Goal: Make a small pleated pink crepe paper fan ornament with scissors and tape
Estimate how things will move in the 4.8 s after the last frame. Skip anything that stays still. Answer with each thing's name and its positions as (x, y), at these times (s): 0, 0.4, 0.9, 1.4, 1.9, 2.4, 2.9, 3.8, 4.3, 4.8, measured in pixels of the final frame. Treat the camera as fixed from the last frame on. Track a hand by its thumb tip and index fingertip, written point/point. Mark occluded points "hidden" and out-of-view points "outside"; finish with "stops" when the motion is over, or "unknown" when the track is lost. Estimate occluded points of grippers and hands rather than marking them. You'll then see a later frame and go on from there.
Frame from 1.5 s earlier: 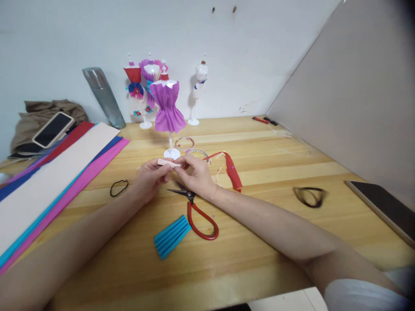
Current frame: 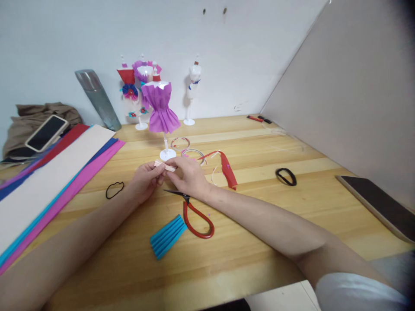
right hand: (169, 171)/(164, 167) (168, 170)/(165, 167) (171, 170)/(168, 171) (169, 169)/(166, 169) (170, 168)/(167, 169) (170, 168)/(167, 168) (176, 162)/(172, 161) (169, 170)/(170, 164) (171, 171)/(168, 167) (169, 172)/(169, 172)

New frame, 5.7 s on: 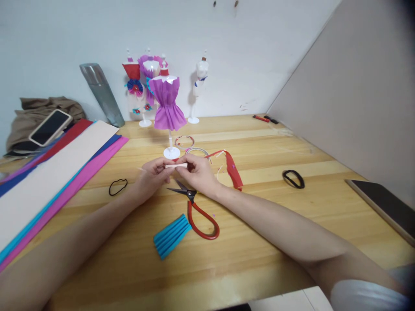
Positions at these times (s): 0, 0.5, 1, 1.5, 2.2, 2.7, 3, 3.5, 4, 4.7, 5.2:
small pale pink crepe paper piece: (176, 166) (173, 158) (177, 164) (176, 167) (174, 166) (175, 167) (177, 168) (178, 167) (173, 170) (173, 169) (174, 172)
left hand: (178, 168)/(176, 169) (169, 160)/(167, 171) (172, 164)/(170, 176) (174, 163)/(173, 175) (178, 169)/(173, 179) (178, 171)/(173, 179) (176, 173)/(171, 181) (177, 174)/(178, 163) (171, 172)/(172, 174) (165, 170)/(166, 174) (173, 172)/(174, 176)
right hand: (177, 168)/(175, 168) (187, 157)/(182, 154) (179, 169)/(173, 151) (181, 168)/(175, 168) (179, 166)/(177, 167) (179, 168)/(175, 165) (178, 172)/(177, 169) (178, 167)/(179, 168) (175, 169)/(176, 172) (188, 156)/(183, 156) (178, 171)/(180, 174)

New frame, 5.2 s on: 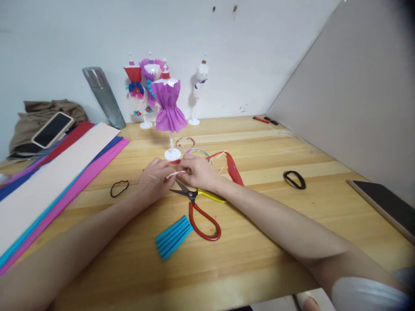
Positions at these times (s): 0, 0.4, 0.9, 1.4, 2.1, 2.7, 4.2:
wide red crepe paper scrap: (233, 170) (233, 170) (213, 161) (205, 147) (181, 161) (174, 153) (179, 160)
narrow red crepe paper strip: (173, 162) (169, 163) (170, 162) (171, 162) (166, 167) (165, 164) (154, 161)
left hand: (174, 174)/(175, 177) (165, 165)/(169, 167) (166, 166)/(171, 166) (167, 160)/(169, 160) (176, 166)/(173, 161) (161, 154)/(156, 158) (157, 149)/(159, 154)
right hand: (179, 172)/(181, 175) (184, 170)/(183, 169) (216, 150)/(207, 150) (221, 148)/(220, 150) (196, 161)/(191, 164) (196, 153)/(198, 152) (205, 159)/(199, 162)

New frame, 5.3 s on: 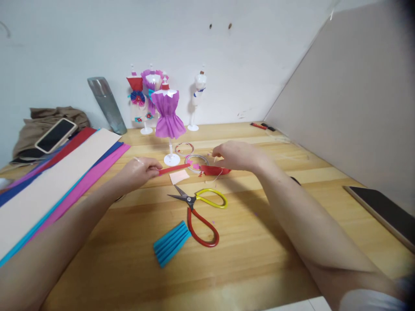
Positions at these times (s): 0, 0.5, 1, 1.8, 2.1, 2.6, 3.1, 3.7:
wide red crepe paper scrap: (215, 170) (227, 158) stops
narrow red crepe paper strip: (171, 169) (174, 169) (175, 175) (170, 186) (173, 187) (170, 186) (171, 187) (175, 190)
left hand: (159, 172)/(161, 172) (169, 173)/(171, 174) (176, 179)/(172, 179) (183, 180)/(177, 189) (183, 183)/(176, 188) (180, 187)/(175, 187) (180, 184)/(175, 186) (181, 195)/(177, 193)
right hand: (216, 163)/(215, 163) (189, 169)/(191, 170) (186, 172)/(191, 177) (182, 169)/(191, 174) (181, 168)/(188, 175) (184, 170)/(188, 172) (185, 158)/(190, 165) (179, 168)/(188, 169)

